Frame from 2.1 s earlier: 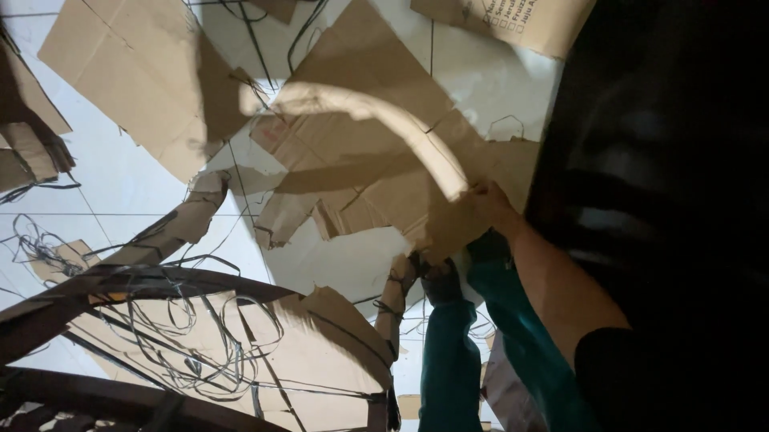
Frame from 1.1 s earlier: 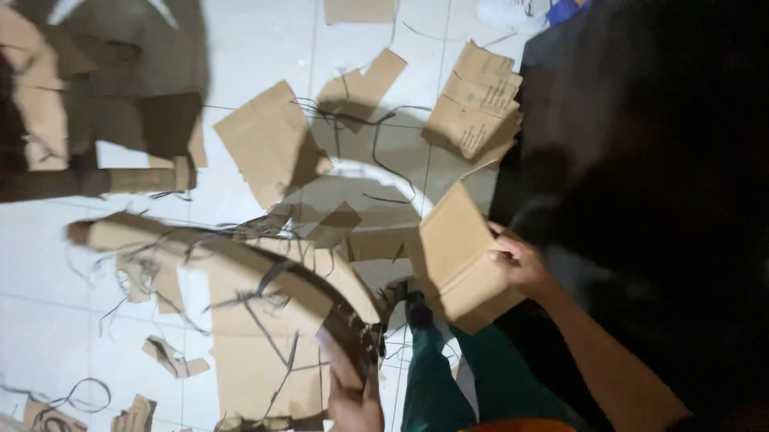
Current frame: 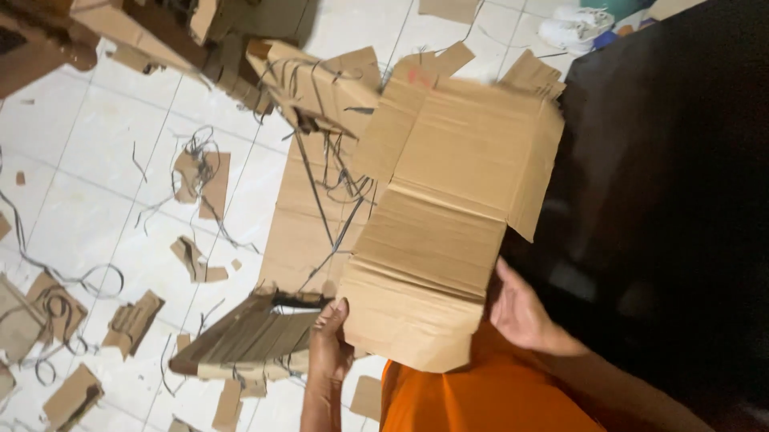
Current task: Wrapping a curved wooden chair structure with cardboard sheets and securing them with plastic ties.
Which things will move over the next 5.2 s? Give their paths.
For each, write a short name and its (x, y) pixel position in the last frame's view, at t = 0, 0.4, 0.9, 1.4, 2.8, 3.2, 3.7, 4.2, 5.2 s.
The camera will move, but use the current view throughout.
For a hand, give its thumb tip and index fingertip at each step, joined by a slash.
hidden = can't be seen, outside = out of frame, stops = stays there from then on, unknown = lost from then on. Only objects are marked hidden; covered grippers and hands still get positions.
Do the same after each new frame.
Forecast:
creased cardboard sheet with flaps and a red mark: (445, 210) (395, 213) (398, 240) (397, 239) (415, 252) (423, 248) (426, 254) (418, 254) (417, 268)
left hand: (344, 303)/(351, 298) (309, 309)/(313, 314) (308, 312)/(308, 311) (390, 320)/(389, 266) (418, 364)/(425, 313) (392, 227)/(366, 220) (387, 219)/(374, 223) (354, 220)/(359, 234) (402, 227)/(404, 219)
right hand: (498, 260)/(470, 255) (440, 231)/(442, 230) (446, 223)/(453, 225) (432, 229)/(435, 230) (468, 249)/(470, 252) (474, 256)/(471, 261) (472, 271)/(468, 282) (483, 281)/(476, 280) (444, 284)/(436, 302)

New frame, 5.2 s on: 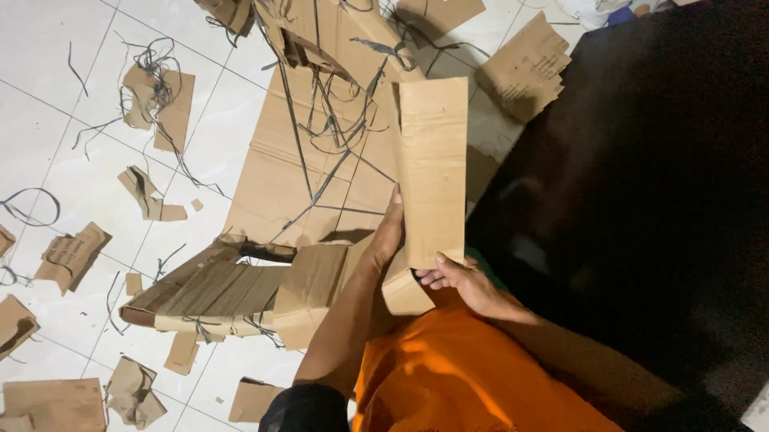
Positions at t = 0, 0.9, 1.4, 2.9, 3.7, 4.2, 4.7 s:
creased cardboard sheet with flaps and a red mark: (408, 234) (399, 235) (392, 229) (389, 238) (390, 219) (397, 210) (391, 216)
left hand: (400, 189)/(399, 180) (443, 243)/(408, 213) (442, 245)/(409, 211) (410, 287)/(392, 250) (443, 235)/(418, 198) (445, 228)/(417, 196) (449, 219)/(418, 192)
right hand: (435, 254)/(422, 271) (455, 187)/(464, 181) (414, 197)/(454, 162) (425, 200)/(457, 169) (422, 190)/(453, 170) (417, 164)/(439, 167) (443, 135)/(428, 114)

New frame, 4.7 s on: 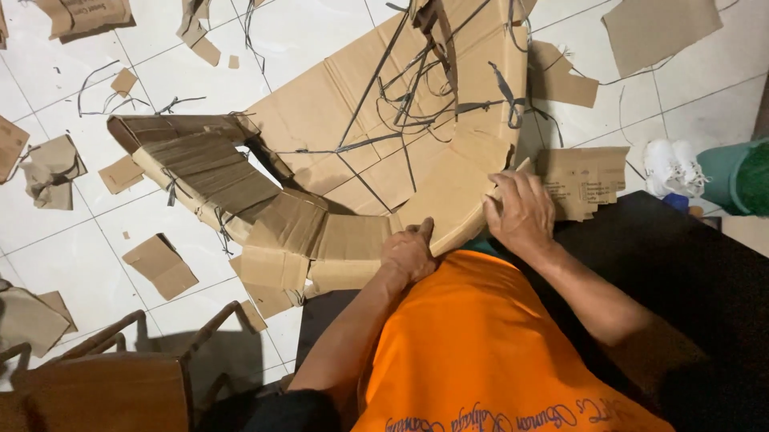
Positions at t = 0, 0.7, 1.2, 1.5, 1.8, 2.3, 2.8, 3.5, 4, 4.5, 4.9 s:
creased cardboard sheet with flaps and a red mark: (396, 224) (388, 233) (404, 231) (403, 232) (400, 232) (408, 233) (412, 222) (413, 223) (430, 237) (432, 232) (411, 223)
left hand: (437, 262)/(430, 221) (425, 207)/(420, 210) (433, 195)/(422, 202) (434, 197)/(425, 206) (439, 191)/(426, 204) (448, 180)/(442, 189) (461, 160)/(447, 174) (460, 161)/(446, 171) (444, 196)/(436, 200) (443, 193)/(436, 205) (462, 207)/(451, 203)
right hand: (490, 201)/(493, 177) (468, 200)/(469, 200) (467, 203)/(468, 203) (464, 207)/(467, 202) (464, 230)/(468, 202) (466, 230)/(471, 203) (487, 198)/(489, 188) (481, 228)/(476, 199) (482, 228)/(479, 200) (480, 227)/(476, 198) (479, 226)/(473, 197)

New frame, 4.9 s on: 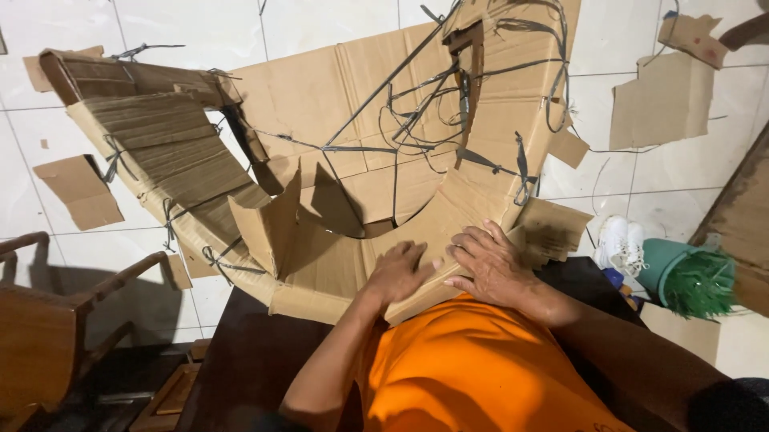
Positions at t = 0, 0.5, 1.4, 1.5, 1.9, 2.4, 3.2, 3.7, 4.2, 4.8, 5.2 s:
creased cardboard sheet with flaps and a red mark: (379, 258) (371, 260) (366, 258) (366, 254) (363, 253) (365, 254) (365, 281) (371, 288) (384, 269) (416, 265) (400, 249)
black plastic tie: hidden hidden hidden (410, 133) (395, 123) (405, 133) (426, 257) (436, 293) (444, 301) (450, 302) (425, 285)
left hand: (437, 262)/(425, 246) (421, 305)/(420, 258) (419, 302)/(419, 257) (420, 303)/(420, 256) (424, 305)/(417, 255) (429, 298)/(417, 253) (420, 305)/(410, 249) (444, 291)/(431, 262) (451, 257)/(433, 242) (482, 246)/(467, 236) (445, 244)/(437, 238)
right hand: (447, 284)/(449, 250) (447, 286)/(449, 252) (397, 209)/(402, 199) (391, 187)/(393, 179) (395, 129)/(403, 104) (407, 119)/(402, 113) (451, 329)/(443, 311) (452, 331)/(444, 323) (466, 340)/(459, 342) (476, 330)/(466, 333) (453, 295)/(446, 296)

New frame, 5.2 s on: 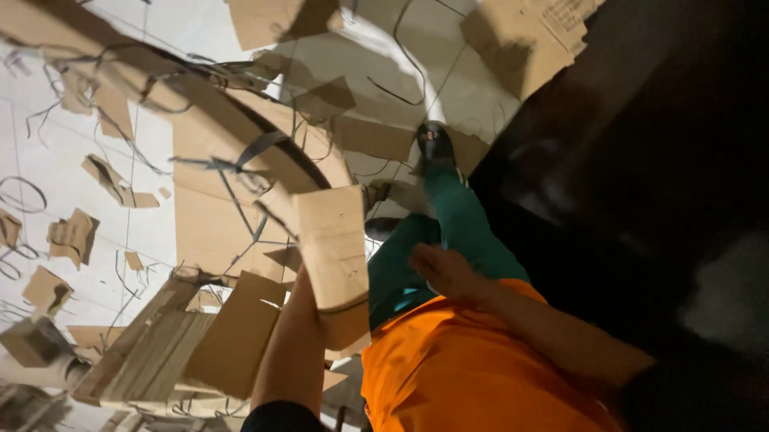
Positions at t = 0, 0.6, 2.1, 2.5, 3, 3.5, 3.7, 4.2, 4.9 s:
creased cardboard sheet with flaps and a red mark: (324, 282) (316, 285) (288, 365) (288, 358) (284, 366) (286, 360) (283, 365) (283, 364) (277, 373)
black plastic tie: (361, 296) (346, 261) (355, 308) (327, 319) (312, 330) (296, 327) (297, 330) (302, 324) (276, 339)
left hand: (356, 233)/(366, 220) (348, 224)/(360, 209) (343, 329)/(345, 327) (321, 304)/(330, 305) (332, 317)/(335, 315) (322, 306)/(333, 314) (318, 308)/(331, 321) (318, 309)/(329, 323) (309, 316)/(321, 331)
right hand: (412, 262)/(412, 266) (355, 236)/(356, 239) (404, 277)/(410, 281) (391, 323)/(396, 321) (335, 317)/(339, 313) (285, 304)/(288, 293) (303, 299)/(302, 293) (314, 303)/(315, 296) (283, 325)/(269, 317)

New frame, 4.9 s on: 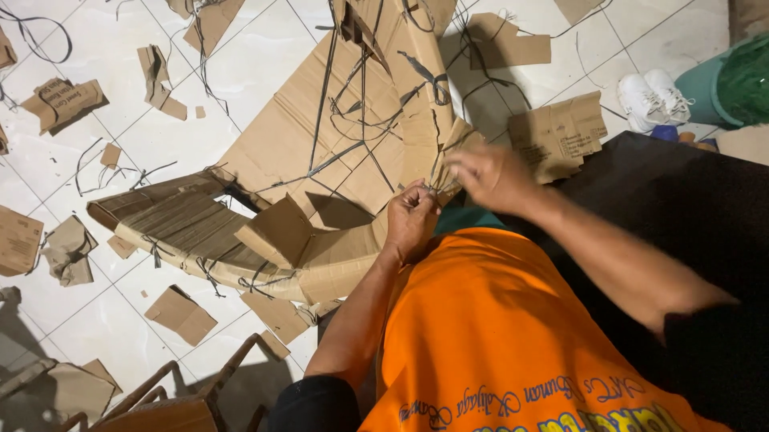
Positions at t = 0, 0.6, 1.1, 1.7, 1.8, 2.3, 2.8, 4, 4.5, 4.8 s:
black plastic tie: (437, 180) (439, 188) (438, 190) stops
right hand: (453, 170)/(443, 162) (446, 195)/(445, 194) (434, 214)/(440, 200) (445, 202)/(445, 190) (444, 203)/(445, 191) (444, 204)/(451, 198) (447, 202)/(449, 195) (456, 202)/(452, 199) (466, 188)/(460, 186) (453, 200)/(451, 200)

